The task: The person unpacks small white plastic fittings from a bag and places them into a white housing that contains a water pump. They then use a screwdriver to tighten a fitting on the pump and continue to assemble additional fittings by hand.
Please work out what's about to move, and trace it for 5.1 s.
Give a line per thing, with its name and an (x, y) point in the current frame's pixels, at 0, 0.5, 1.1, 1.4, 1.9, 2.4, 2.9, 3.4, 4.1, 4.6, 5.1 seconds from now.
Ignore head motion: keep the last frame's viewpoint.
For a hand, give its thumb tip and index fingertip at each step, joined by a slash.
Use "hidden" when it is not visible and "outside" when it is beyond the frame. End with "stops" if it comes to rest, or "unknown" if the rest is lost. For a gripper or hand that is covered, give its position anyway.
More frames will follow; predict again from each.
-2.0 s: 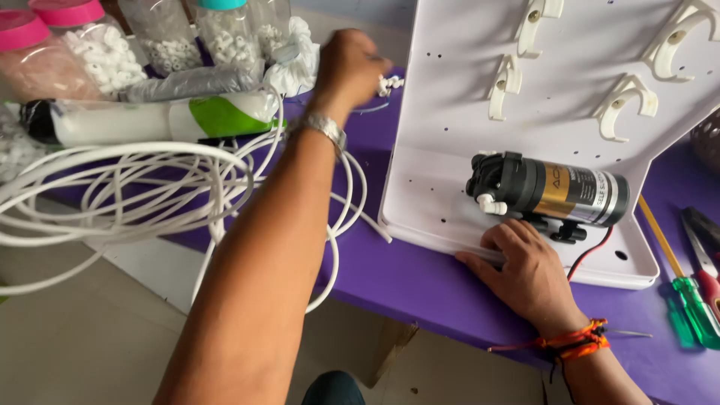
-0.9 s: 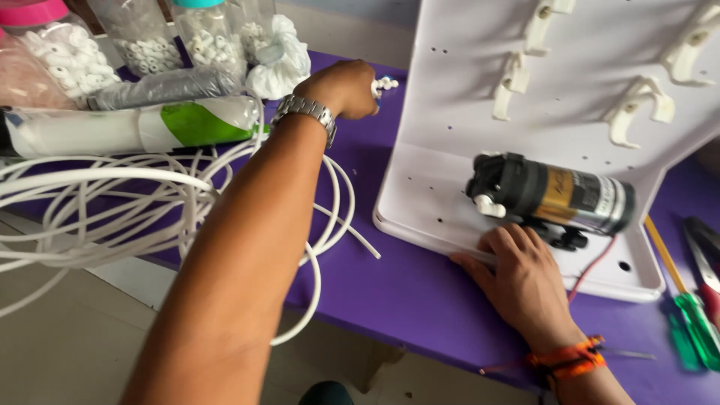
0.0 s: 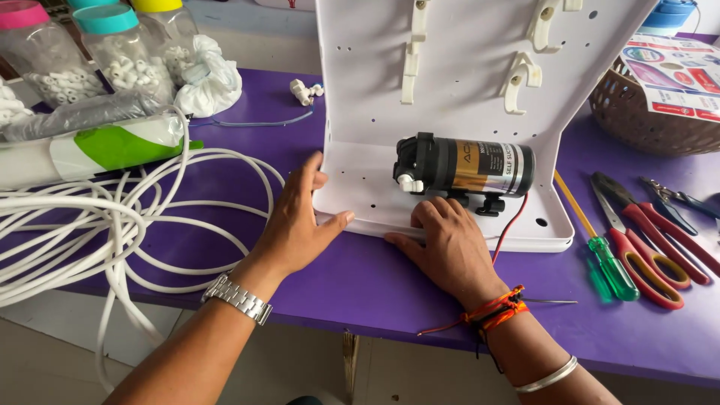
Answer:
white plastic bag of fittings: (208, 81) (208, 81) (208, 81) (208, 81) (208, 81) (208, 81) (208, 81) (208, 81) (228, 84) (207, 64) (170, 98)
left hand: (349, 215)/(322, 161) (358, 226)/(338, 195) (279, 243)/(268, 205) (273, 317)/(263, 260) (278, 347)/(286, 245) (288, 343)/(279, 254) (43, 178)/(109, 153) outside outside outside (163, 72)/(167, 98)
right hand: (390, 240)/(420, 228) (393, 239)/(422, 227) (393, 238)/(418, 226) (399, 247)/(409, 221) (499, 312)/(510, 275) (535, 290)/(528, 261) (403, 355)/(399, 313) (183, 92)/(176, 70) (238, 76)/(244, 63) (222, 13)/(237, 42) outside

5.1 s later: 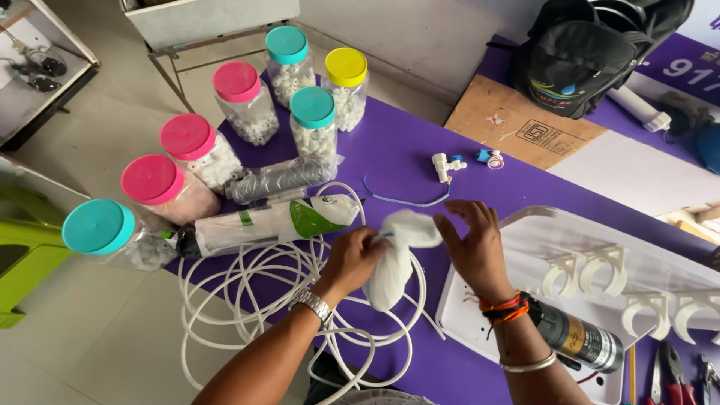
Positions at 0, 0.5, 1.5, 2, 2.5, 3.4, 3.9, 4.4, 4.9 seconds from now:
white plastic bag of fittings: (391, 264) (397, 264) (398, 257) (397, 268) (393, 268) (403, 289) (412, 270) (411, 260) (412, 253)
left hand: (389, 247)/(383, 250) (387, 273)/(385, 251) (401, 280)/(400, 268) (401, 269)/(401, 265) (400, 275)/(398, 268) (405, 271)/(398, 258) (408, 257)/(401, 255) (404, 278)/(416, 268) (415, 242)/(424, 227)
right hand: (435, 221)/(438, 213) (401, 268)/(408, 253) (408, 296)/(406, 276) (416, 296)/(416, 289) (407, 284)/(407, 273) (413, 274)/(418, 267) (432, 266)/(435, 260) (416, 274)/(420, 276) (429, 251)/(428, 238)

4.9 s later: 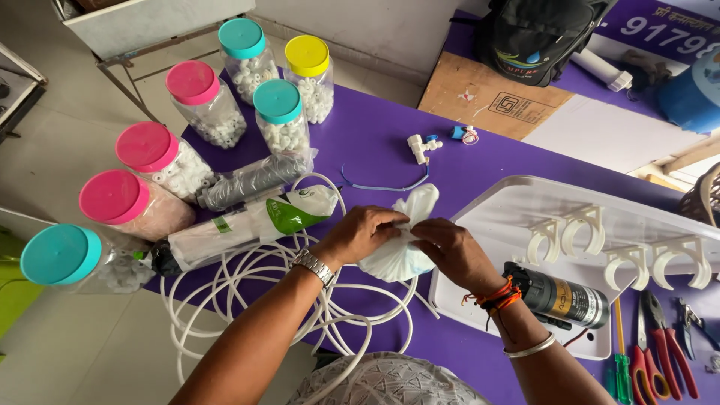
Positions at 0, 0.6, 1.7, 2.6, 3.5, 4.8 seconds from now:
white plastic bag of fittings: (399, 247) (383, 243) (379, 233) (398, 193) (422, 158) (435, 288)
left hand: (401, 236)/(408, 220) (386, 215)/(385, 215) (368, 192)/(376, 187) (395, 115)/(372, 111) (331, 14)/(332, 30) (353, 198)/(376, 194)
right hand: (415, 243)/(414, 231) (404, 238)/(404, 235) (423, 248)/(424, 234) (479, 141)/(472, 154) (577, 135)/(558, 158) (481, 324)/(448, 293)

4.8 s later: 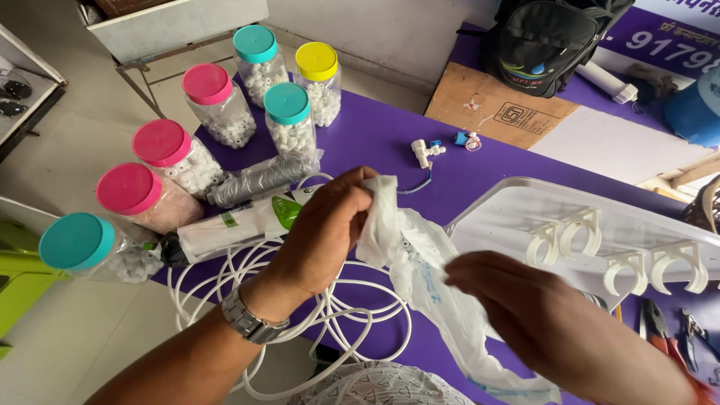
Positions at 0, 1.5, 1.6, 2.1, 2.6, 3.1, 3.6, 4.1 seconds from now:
white plastic bag of fittings: (433, 281) (394, 238) (399, 240) (399, 253) (397, 242) (399, 259) (411, 263) (383, 265)
small white plastic fitting: hidden hidden hidden hidden (500, 259) (470, 274) (468, 271) (465, 265)
left hand: (358, 194)/(379, 191) (362, 257)/(397, 190) (360, 256)/(397, 190) (360, 248)/(391, 185) (333, 231)/(357, 169) (330, 256)/(363, 190) (359, 318)/(412, 244) (341, 316)/(381, 242)
right hand: (476, 317)/(446, 288) (387, 232)/(381, 220) (389, 230)/(385, 217) (402, 235)/(403, 225) (506, 281)/(502, 263) (470, 282)/(467, 279) (421, 267)/(419, 266) (401, 252)/(401, 254)

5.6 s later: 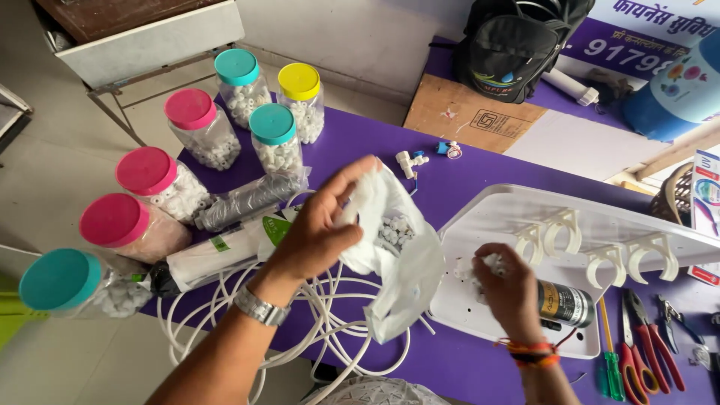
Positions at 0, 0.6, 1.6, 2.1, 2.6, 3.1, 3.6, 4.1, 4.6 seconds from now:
white plastic bag of fittings: (391, 247) (396, 259) (402, 175) (350, 90) (353, 149) (347, 156) stops
handful of white plastic fittings: (493, 268) (467, 278) stops
left hand: (357, 235)/(373, 164) (352, 241)/(370, 172) (359, 295)/(351, 241) (319, 305)/(314, 261) (297, 313)/(292, 277) (322, 313)/(323, 278) (378, 381)/(373, 323) outside outside
right hand: (467, 267)/(466, 260) (455, 291)/(460, 267) (417, 137)/(415, 126) (373, 83)/(387, 76) (325, 181)/(345, 170) (345, 193)/(360, 182) (436, 336)/(435, 322) outside outside

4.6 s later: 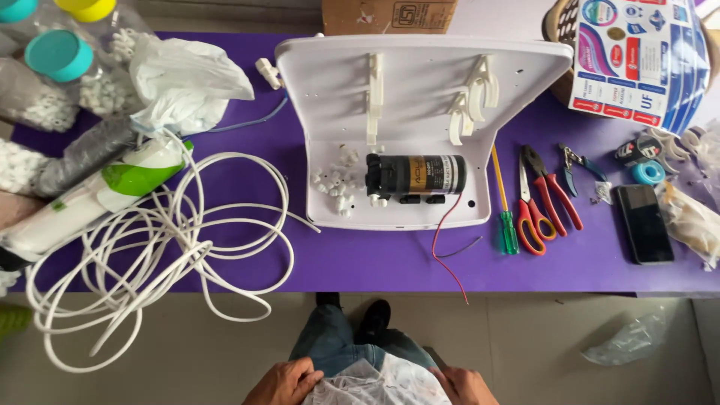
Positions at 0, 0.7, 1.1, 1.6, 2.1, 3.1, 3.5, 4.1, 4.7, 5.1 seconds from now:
small whitish plastic packet: (692, 225) (692, 225) (692, 225) (692, 225) (702, 217) outside (717, 235) (687, 223) (713, 238) (713, 238)
black electrical tape roll: (637, 150) (637, 150) (637, 150) (637, 150) (637, 150) (637, 150) (637, 150) (637, 150) (637, 150) (628, 171)
left hand: (319, 371)/(302, 380) (318, 326)/(313, 321) (315, 322)/(312, 307) (398, 333)/(389, 325) (393, 353)/(386, 340) (411, 337)/(401, 325) (411, 337)/(401, 325) (405, 344)/(397, 331) (394, 356)/(386, 342) (398, 350)/(390, 336)
right hand: (434, 373)/(445, 378) (415, 326)/(427, 344) (498, 305)/(507, 316) (697, 271)/outside (675, 255)/(694, 219) outside (712, 265)/outside (681, 248)/(710, 232) (639, 182)/(655, 166) (631, 191)/(635, 183)

